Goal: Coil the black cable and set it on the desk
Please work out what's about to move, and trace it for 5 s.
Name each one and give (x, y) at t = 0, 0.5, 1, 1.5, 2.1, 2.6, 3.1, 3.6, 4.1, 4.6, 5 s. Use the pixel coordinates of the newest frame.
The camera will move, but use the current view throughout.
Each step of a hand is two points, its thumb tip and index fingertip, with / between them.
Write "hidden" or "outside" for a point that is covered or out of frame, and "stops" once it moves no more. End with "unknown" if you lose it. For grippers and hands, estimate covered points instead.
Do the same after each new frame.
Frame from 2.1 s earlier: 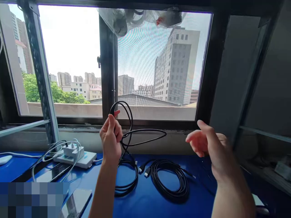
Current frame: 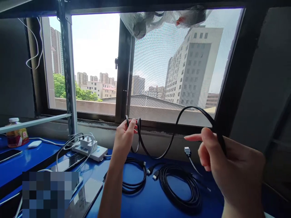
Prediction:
black cable: (169, 145) (171, 151) (164, 150) (152, 149) (150, 141) (161, 142) (181, 135) (172, 142) (161, 142) (167, 144) (175, 131)
left hand: (133, 117)/(137, 123) (110, 115)/(119, 118) (119, 114)/(123, 124) (138, 115)/(145, 140) (151, 117)/(153, 141) (155, 120)/(152, 146) (145, 119)/(146, 124) (162, 128)/(160, 122) (151, 122)/(144, 139) (160, 128)/(153, 141) (158, 124)/(155, 134)
right hand: (201, 126)/(187, 145) (240, 127)/(217, 141) (199, 127)/(190, 146) (160, 138)/(163, 152) (156, 132)/(158, 151) (162, 136)/(159, 139) (185, 130)/(184, 123) (162, 149)/(161, 146) (164, 135)/(164, 131) (171, 131)/(169, 126) (191, 124)/(195, 120)

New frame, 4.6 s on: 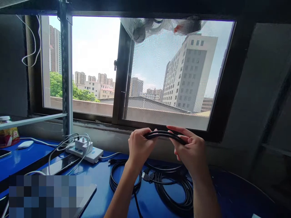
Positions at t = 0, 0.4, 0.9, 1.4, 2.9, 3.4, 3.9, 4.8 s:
black cable: (163, 145) (170, 133) (157, 133) (159, 142) (160, 158) (159, 155) (176, 145) (170, 135)
left hand: (156, 129)/(149, 143) (155, 125)/(151, 135) (136, 120)/(135, 137) (143, 122)/(143, 138) unknown
right hand: (167, 133)/(165, 128) (185, 126)/(189, 123) (165, 132)/(172, 118) (155, 137)/(156, 124) (158, 156)/(154, 143) (156, 144)/(154, 137) (181, 129)/(188, 125) (187, 122)/(183, 123)

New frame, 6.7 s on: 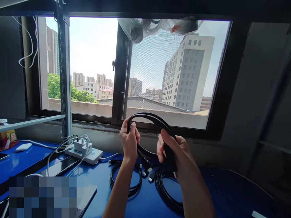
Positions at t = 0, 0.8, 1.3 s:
black cable: (150, 134) (138, 153) (127, 173)
left hand: (136, 120)/(135, 118) (131, 140)/(132, 141) (127, 154)/(123, 153)
right hand: (159, 128)/(160, 154) (146, 141)/(141, 135) (132, 160)/(133, 158)

